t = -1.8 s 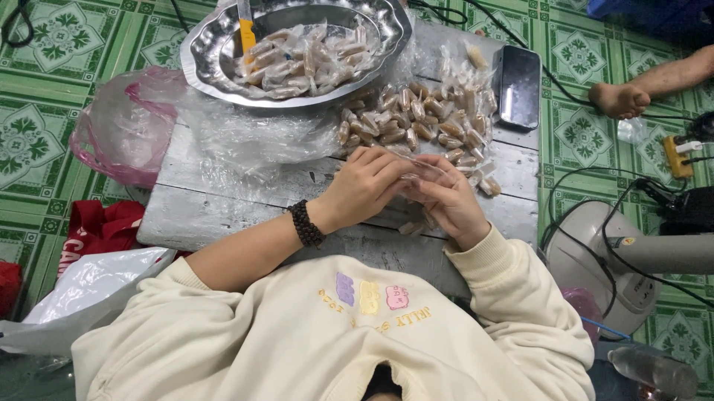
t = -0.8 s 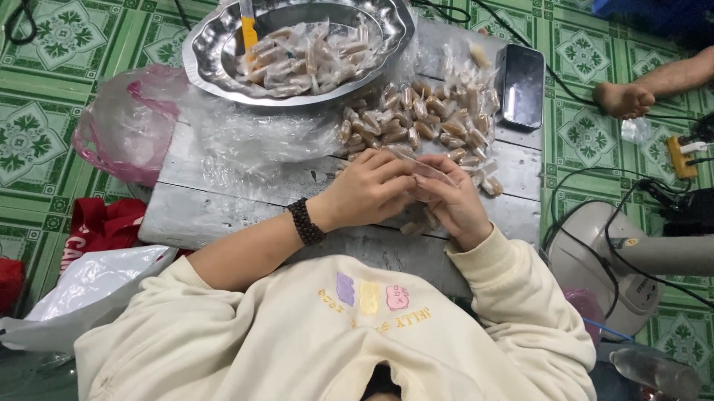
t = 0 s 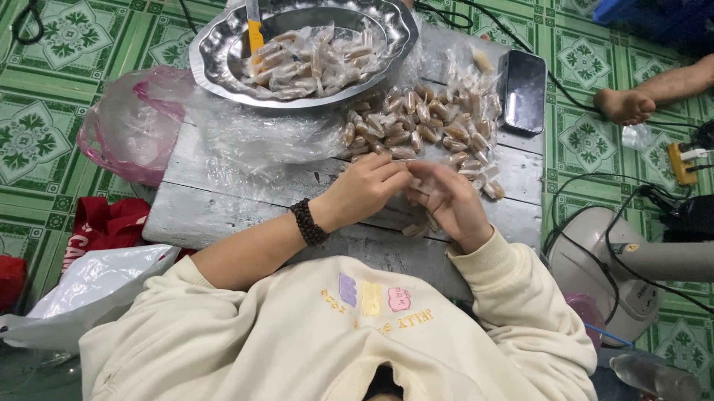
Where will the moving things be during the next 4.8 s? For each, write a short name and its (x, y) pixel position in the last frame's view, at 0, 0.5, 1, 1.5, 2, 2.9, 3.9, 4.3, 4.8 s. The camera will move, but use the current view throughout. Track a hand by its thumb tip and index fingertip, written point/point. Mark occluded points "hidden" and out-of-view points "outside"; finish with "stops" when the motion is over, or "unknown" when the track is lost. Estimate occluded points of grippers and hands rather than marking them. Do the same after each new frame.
small brown candy: (414, 183) (418, 176) (422, 172) (418, 168) (422, 168) (420, 165) (411, 158) (406, 151) (411, 182)
clear plastic wrapper: (419, 178) (424, 166) (433, 161) (428, 159) (432, 161) (433, 163) (425, 153) (419, 146) (413, 179)
left hand: (410, 177)/(410, 178) (407, 169)/(410, 172) (404, 171)/(419, 168) (404, 162)/(412, 158) (408, 167)/(420, 163) (410, 171)/(416, 168) (414, 170)/(411, 147) (397, 157)/(403, 128) (399, 170)/(418, 137)
right hand: (441, 167)/(416, 164) (419, 180)/(417, 152) (424, 177)/(423, 152) (420, 176)/(417, 153) (426, 170)/(418, 154) (425, 175)/(416, 163) (400, 203)/(414, 148) (406, 206)/(417, 150) (423, 186)/(415, 175)

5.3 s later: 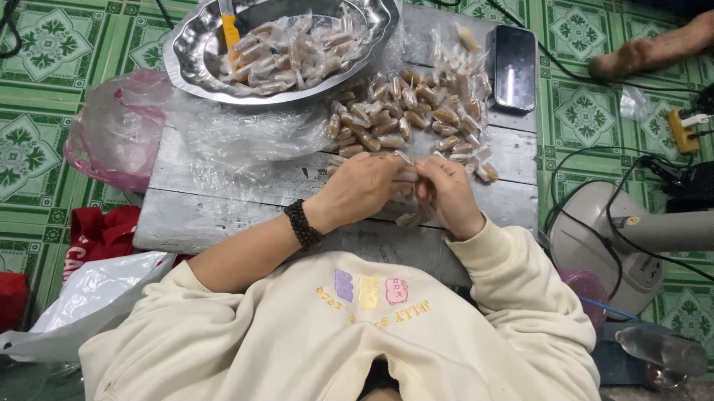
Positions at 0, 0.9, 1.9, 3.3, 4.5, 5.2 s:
clear plastic wrapper: hidden hidden hidden hidden (429, 137) (456, 128)
left hand: (408, 182)/(402, 163) (409, 178)/(392, 172) (400, 171)/(407, 159) (286, 129)/(280, 118) (393, 181)/(386, 168) (393, 153)/(401, 140)
right hand: (422, 163)/(417, 177) (417, 160)/(406, 169) (429, 153)/(421, 182) (410, 176)/(413, 186) (450, 134)/(446, 131) (474, 129)/(465, 117)

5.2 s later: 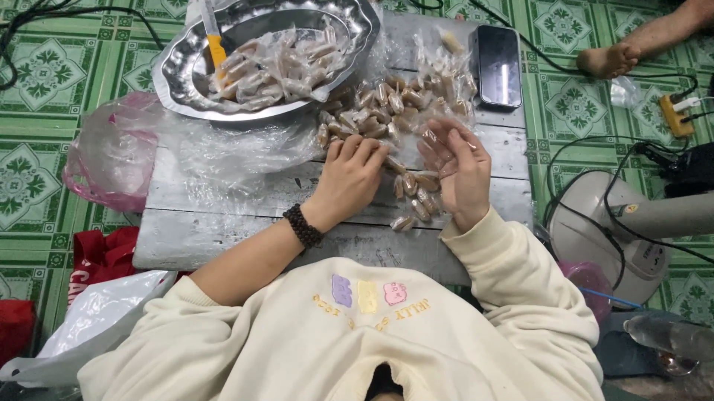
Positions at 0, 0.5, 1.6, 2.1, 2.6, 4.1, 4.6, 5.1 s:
small brown candy: hidden (379, 165) (399, 170) (399, 172) (405, 163) (396, 165) (391, 157) (398, 175)
clear plastic wrapper: (440, 131) (438, 135) (409, 162) (406, 165) (397, 158) (407, 155) (403, 150) (406, 166)
left hand: (380, 161)/(386, 148) (375, 156)/(376, 157) (380, 169)/(400, 166) (385, 172)/(396, 169) (382, 168)/(371, 152) (380, 164)/(391, 156) (380, 160)/(391, 136) (391, 185)/(402, 150)
right hand: (457, 131)/(448, 120) (447, 138)/(441, 124) (418, 154)/(399, 149) (407, 165)/(402, 146) (425, 151)/(427, 133) (397, 186)/(417, 126) (400, 186)/(423, 125) (411, 175)/(421, 135)

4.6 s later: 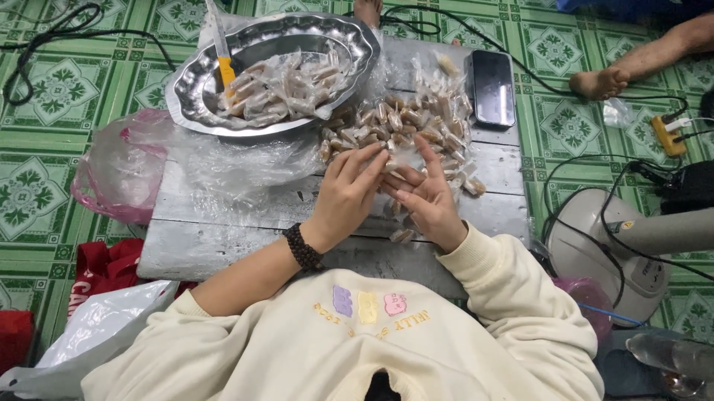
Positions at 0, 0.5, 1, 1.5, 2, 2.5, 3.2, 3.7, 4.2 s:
small brown candy: (390, 167) (397, 184) (384, 187) (386, 191) (384, 191) (393, 195) (388, 192) (394, 193) (392, 188)
clear plastic wrapper: (402, 160) (405, 175) (385, 186) (382, 187) (384, 190) (393, 194) (388, 192) (394, 193) (392, 188)
left hand: (380, 170)/(390, 147) (390, 194)/(401, 160) (373, 179)/(375, 184) (373, 181)/(381, 173) (375, 183)/(370, 192) (384, 198)/(383, 193) (382, 195)/(375, 195) (386, 201)/(397, 183) (382, 188)/(390, 174)
right hand: (399, 195)/(421, 136) (410, 185)/(419, 146) (400, 194)/(391, 184) (399, 191)/(391, 181) (402, 192)/(388, 182) (409, 186)/(407, 213) (404, 188)/(393, 195) (409, 187)/(403, 197) (403, 191)/(394, 174)

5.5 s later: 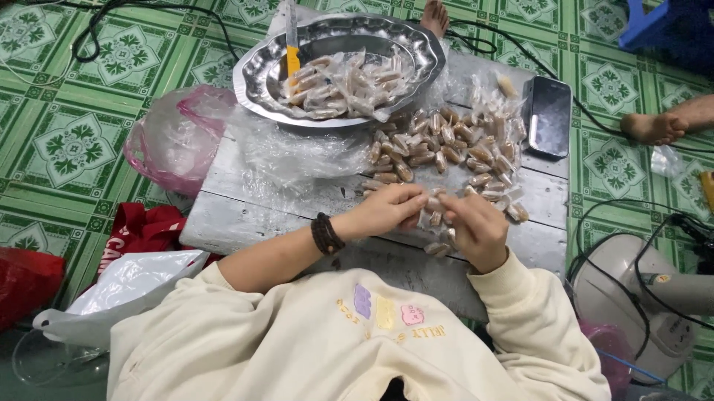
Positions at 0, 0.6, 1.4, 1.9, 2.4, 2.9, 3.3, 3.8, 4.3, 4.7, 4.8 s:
clear plastic wrapper: (435, 200) (437, 200) (442, 208) (433, 203) (441, 207) (440, 216) (443, 207) hidden hidden hidden hidden
left hand: (423, 196)/(431, 212) (424, 197)/(430, 214) (431, 221)/(446, 198) (424, 198)/(428, 216) (431, 220)/(430, 211) (429, 216)/(436, 211) (429, 208)/(440, 197) (343, 87)/(332, 87) (308, 158)/(306, 148) (326, 131)/(327, 130) (381, 153)/(398, 153)
right hand: (447, 208)/(440, 197) (447, 207)/(439, 199) (460, 197)/(454, 218) (442, 216)/(437, 199) (461, 197)/(458, 232) (454, 203)/(440, 209) (460, 205)/(457, 234) (426, 241)/(416, 230) (422, 223)/(418, 208) (425, 221)/(421, 208) (427, 225)/(430, 208)

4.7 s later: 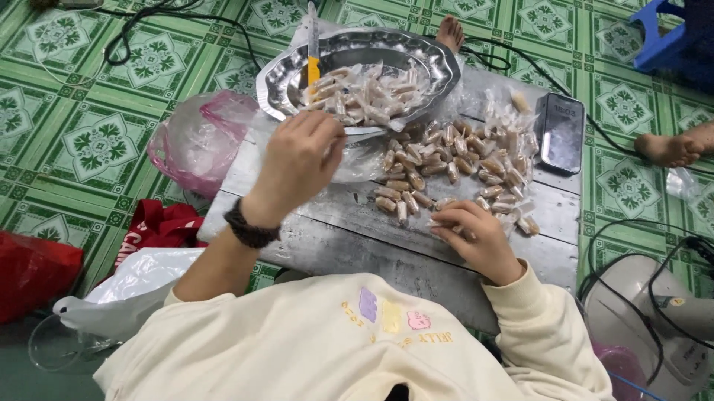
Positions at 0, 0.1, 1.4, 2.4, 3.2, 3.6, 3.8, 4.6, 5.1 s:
small brown candy: (440, 223) (442, 221) (443, 206) (446, 206) (448, 197) (457, 198) (447, 198) (466, 201) (452, 194)
clear plastic wrapper: hidden (418, 157) (450, 192) (439, 200) (453, 195) (468, 194) (461, 192) (467, 190) (461, 187)
left hand: (344, 138)/(345, 137) (396, 160)/(413, 160) (431, 187)/(437, 185) (447, 210)/(450, 163) (439, 194)/(447, 191) (443, 197)/(447, 200) (440, 191)/(447, 187) (444, 196)/(460, 193) (435, 188)/(450, 188)
right hand: (436, 229)/(433, 216) (438, 233)/(441, 216) (443, 212)/(452, 202) (458, 204)/(465, 203) (452, 203)/(465, 184) (465, 197)/(480, 173) (448, 214)/(476, 170) (445, 215)/(476, 169) (440, 226)/(476, 165)

